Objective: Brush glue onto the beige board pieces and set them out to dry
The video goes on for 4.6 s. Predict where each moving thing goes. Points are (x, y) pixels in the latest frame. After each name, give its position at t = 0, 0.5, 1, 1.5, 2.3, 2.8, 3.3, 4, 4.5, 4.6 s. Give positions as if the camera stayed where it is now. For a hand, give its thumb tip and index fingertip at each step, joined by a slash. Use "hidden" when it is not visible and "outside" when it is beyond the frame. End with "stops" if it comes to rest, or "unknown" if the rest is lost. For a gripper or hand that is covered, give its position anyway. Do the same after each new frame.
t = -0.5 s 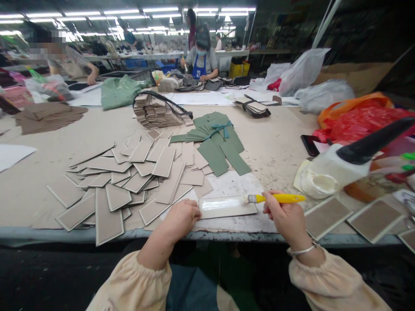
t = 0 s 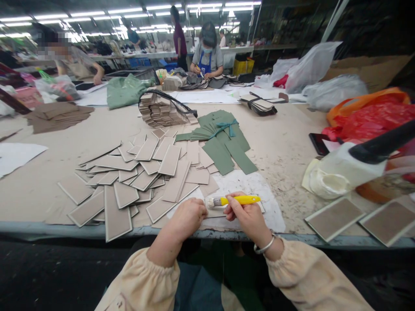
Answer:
yellow-handled glue brush: (235, 200) (241, 205) (277, 200) (285, 195) (234, 203) (261, 198) (279, 196) (313, 180) (309, 180) (308, 181)
left hand: (204, 213)/(205, 220) (203, 214)/(205, 221) (203, 214)/(206, 221) (203, 214)/(205, 221) (204, 214)/(205, 219) (203, 215)/(205, 219) (204, 214)/(205, 220) (220, 171)/(231, 164) (222, 163)/(224, 163) (225, 158)/(225, 159)
right hand: (229, 198)/(227, 200) (236, 201)/(234, 204) (270, 196)/(267, 206) (277, 190)/(273, 199) (229, 200)/(227, 204) (254, 195)/(255, 210) (274, 192)/(271, 205) (306, 178)/(297, 170) (298, 182)/(292, 173) (294, 184)/(290, 175)

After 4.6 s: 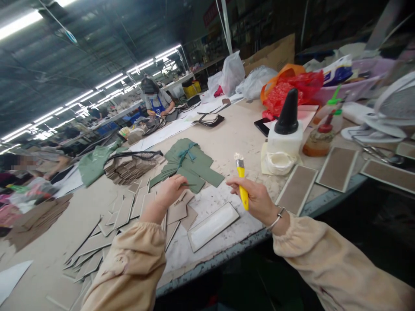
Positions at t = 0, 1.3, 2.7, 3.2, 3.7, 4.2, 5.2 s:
yellow-handled glue brush: (242, 181) (231, 168) (205, 208) (221, 198) (232, 191) (232, 195) (230, 198)
beige rectangular board: (177, 212) (178, 213) (181, 218) (195, 213) (207, 217) (215, 222) (215, 224)
green strip with pale backing: (193, 179) (217, 172) (217, 183) stops
left hand: (187, 188)/(188, 189) (175, 226)/(173, 216) (170, 234)/(172, 233) (178, 232)/(178, 227) (179, 233)/(180, 240) (187, 249)/(192, 249) (191, 248)/(194, 250)
right hand: (233, 189)/(228, 183) (221, 181)/(223, 176) (195, 221)/(199, 218) (208, 209)/(216, 205) (222, 202)/(229, 198) (225, 205)/(230, 203) (224, 207)/(228, 205)

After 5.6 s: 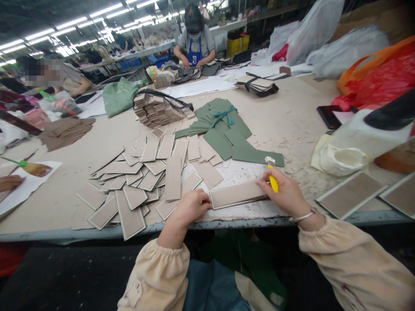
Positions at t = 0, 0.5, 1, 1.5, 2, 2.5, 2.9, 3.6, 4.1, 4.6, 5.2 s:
yellow-handled glue brush: (272, 176) (271, 176) (271, 176) (271, 176) (270, 177) (271, 176) (270, 177) (268, 177) (269, 177) (269, 176) (262, 178)
right hand: (260, 181)/(264, 182) (260, 182)/(264, 182) (260, 182)/(264, 181) (260, 182)/(264, 182) (260, 182)/(263, 182) (260, 182)/(262, 181) (260, 182)/(262, 181) (261, 183)/(260, 183) (260, 184)/(260, 183) (259, 185)/(261, 183) (253, 189)/(255, 188)

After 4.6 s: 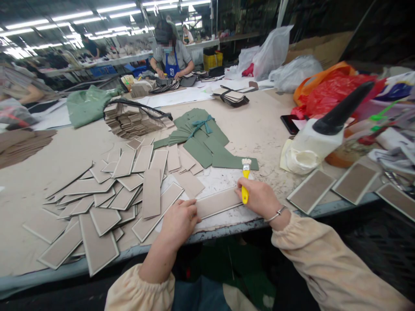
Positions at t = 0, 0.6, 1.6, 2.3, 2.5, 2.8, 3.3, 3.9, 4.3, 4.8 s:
yellow-handled glue brush: (246, 181) (240, 184) (239, 199) (242, 198) (242, 197) (225, 210) (249, 181) (242, 161) stops
green strip with pale backing: (218, 203) (215, 204) (215, 204) (223, 201) (221, 201) (218, 201) (217, 205) (210, 194) (212, 194) (221, 201)
beige rectangular board: (218, 202) (215, 203) (215, 203) (223, 200) (221, 200) (218, 200) (217, 205) (210, 194) (212, 194) (221, 201)
left hand: (198, 218)/(196, 220) (198, 217)/(196, 220) (197, 216)/(196, 219) (226, 229)/(218, 202) (215, 223)/(211, 201) (207, 209)/(207, 200) (208, 210)/(204, 202) (199, 194)/(193, 198) (205, 203)/(212, 204) (211, 208)/(210, 217)
right hand: (238, 190)/(240, 189) (232, 196)/(234, 194) (226, 214)/(232, 203) (230, 211)/(235, 202) (230, 209)/(235, 201) (217, 230)/(219, 212) (238, 191)/(239, 187) (227, 166)/(233, 166) (225, 162)/(230, 166) (224, 167)/(235, 166)

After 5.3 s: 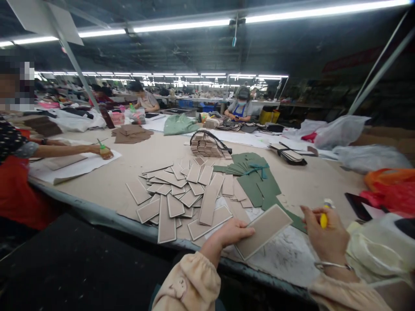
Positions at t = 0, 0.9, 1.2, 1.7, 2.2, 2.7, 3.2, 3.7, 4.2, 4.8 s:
yellow-handled glue brush: (326, 214) (296, 211) (299, 212) (289, 237) (320, 245) (287, 240) (286, 241) (323, 250) (342, 253) (291, 249)
green strip with pale backing: (263, 232) (202, 181) stops
beige rectangular board: (263, 232) (202, 181) stops
green strip with pale backing: (289, 215) (277, 210) (277, 211) (270, 236) (284, 246) (278, 248) (279, 247) (286, 246) stops
left hand: (259, 232)/(251, 239) (236, 204)/(236, 200) (242, 212)/(243, 209) (254, 227)/(256, 225) (258, 250)/(259, 249) (255, 248)/(256, 253) (255, 248)/(255, 253) (256, 247)/(255, 253) (251, 245)/(254, 254) (252, 246)/(253, 255)
right hand: (303, 209)/(311, 212) (281, 217)/(286, 214) (285, 218)/(289, 215) (288, 248)/(283, 249) (311, 242)/(301, 232) (285, 234)/(280, 241) (286, 237)/(282, 246) (317, 244)/(318, 262) (330, 244)/(328, 255) (287, 242)/(283, 247)

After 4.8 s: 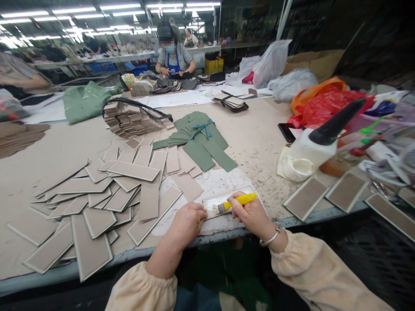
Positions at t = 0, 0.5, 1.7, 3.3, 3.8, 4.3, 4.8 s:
yellow-handled glue brush: (235, 203) (247, 195) (265, 188) (267, 183) (263, 182) (268, 177) (269, 177)
green strip with pale backing: (227, 204) (226, 203) (230, 200) (238, 201) (237, 205) stops
right hand: (230, 198)/(229, 204) (243, 191)/(240, 196) (259, 185)/(260, 199) (262, 180)/(257, 186) (256, 187)/(248, 179) (263, 182)/(253, 177) (259, 183)/(252, 174)

